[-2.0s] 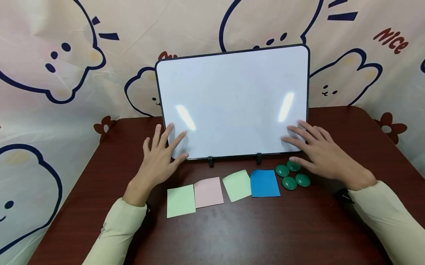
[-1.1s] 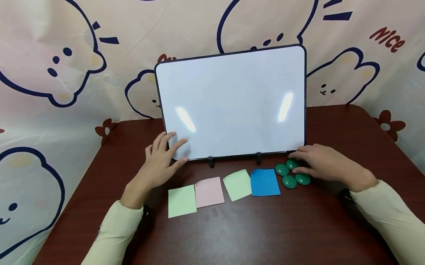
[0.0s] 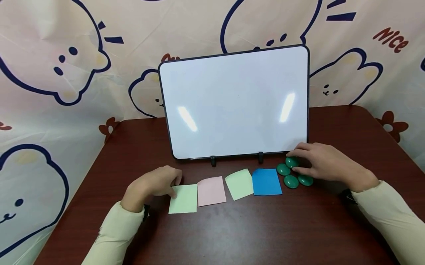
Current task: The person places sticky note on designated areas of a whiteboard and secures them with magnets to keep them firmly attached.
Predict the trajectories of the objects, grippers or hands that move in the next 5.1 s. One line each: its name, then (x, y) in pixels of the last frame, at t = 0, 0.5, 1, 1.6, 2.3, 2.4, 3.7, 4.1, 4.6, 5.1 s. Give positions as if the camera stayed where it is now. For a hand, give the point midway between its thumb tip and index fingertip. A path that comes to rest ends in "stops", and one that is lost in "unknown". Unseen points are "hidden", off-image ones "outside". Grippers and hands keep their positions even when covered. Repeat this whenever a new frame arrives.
light green sticky note: (183, 199) (186, 184) (186, 161) (187, 151) (191, 143) stops
blue sticky note: (267, 182) (267, 182) (267, 182) (267, 182) (267, 182) (267, 182) (267, 182) (267, 182) (255, 182) (253, 179)
round green magnet: (292, 162) (290, 161) (293, 158) (291, 159) (291, 154) (288, 155) (247, 159) (234, 157) (215, 152) (210, 145)
left hand: (172, 192) (176, 175) (174, 155) (174, 144) (179, 137) stops
right hand: (287, 165) (284, 164) (287, 160) (286, 163) (285, 159) (282, 158) (241, 161) (229, 159) (211, 154) (205, 147)

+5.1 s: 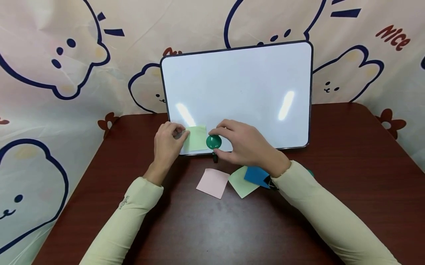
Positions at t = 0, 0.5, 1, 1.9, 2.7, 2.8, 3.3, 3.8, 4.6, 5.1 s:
light green sticky note: (195, 139) (195, 139) (197, 140) (198, 139) (204, 140) stops
round green magnet: (214, 141) (203, 134) (195, 131) stops
left hand: (182, 131) (181, 131) (180, 130) (179, 130) (180, 133) (182, 136) (199, 158) (207, 169) (207, 170) (202, 173)
right hand: (209, 144) (199, 134) (190, 132) (189, 131) (200, 137) (206, 140) (222, 152) (244, 156) (279, 161) (291, 171)

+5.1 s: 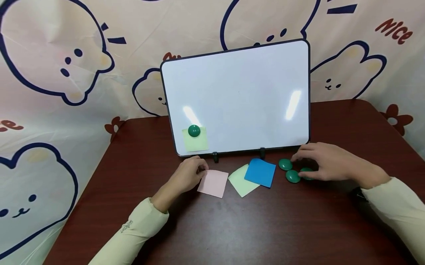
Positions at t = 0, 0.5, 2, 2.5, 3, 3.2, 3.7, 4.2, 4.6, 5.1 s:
pink sticky note: (213, 183) (213, 180) (213, 164) (214, 157) (217, 146) (220, 143) (221, 138) stops
round green magnet: (307, 173) (307, 174) (297, 163) (297, 163) (298, 162) (297, 163) (297, 163) (296, 163) (293, 159) (279, 157)
left hand: (202, 172) (200, 172) (198, 157) (200, 148) (202, 139) (205, 136) (206, 131) stops
right hand: (291, 170) (299, 176) (292, 167) (292, 167) (292, 165) (292, 167) (292, 167) (291, 166) (287, 163) (274, 159)

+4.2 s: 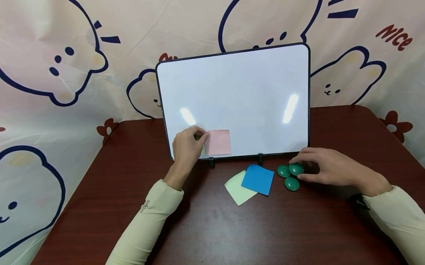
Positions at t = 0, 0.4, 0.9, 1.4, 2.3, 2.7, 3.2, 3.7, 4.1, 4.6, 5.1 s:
round green magnet: (296, 169) (292, 166) (279, 163) (267, 164) (250, 163) (243, 165) (238, 166) (231, 165) (227, 161) (220, 149) (215, 134)
right hand: (291, 172) (286, 169) (273, 165) (261, 167) (244, 167) (238, 168) (231, 168) (224, 166) (221, 163) (214, 151) (210, 135)

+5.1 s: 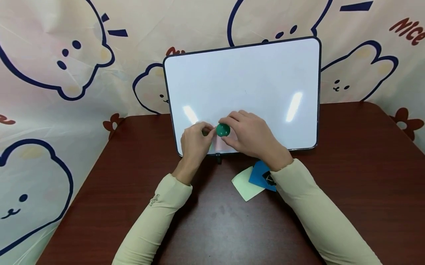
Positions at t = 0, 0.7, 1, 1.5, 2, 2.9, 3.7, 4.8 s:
pink sticky note: (222, 141) (224, 140) (224, 139) (225, 139) (225, 139) (233, 137) stops
left hand: (211, 129) (210, 128) (210, 128) (209, 128) (209, 128) (209, 129) (223, 163) (223, 176)
right hand: (218, 131) (219, 130) (218, 131) (219, 130) (220, 129) (233, 146) (255, 156) (282, 160)

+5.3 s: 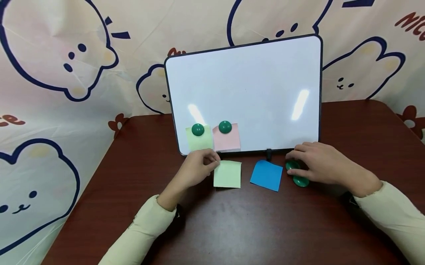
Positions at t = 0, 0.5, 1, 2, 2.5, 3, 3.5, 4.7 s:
light green sticky note: (228, 174) (228, 170) (230, 166) (236, 160) (238, 151) (242, 144) (249, 140) (253, 137)
left hand: (215, 163) (216, 156) (215, 154) (221, 147) (223, 140) (227, 134) (234, 129) (237, 127)

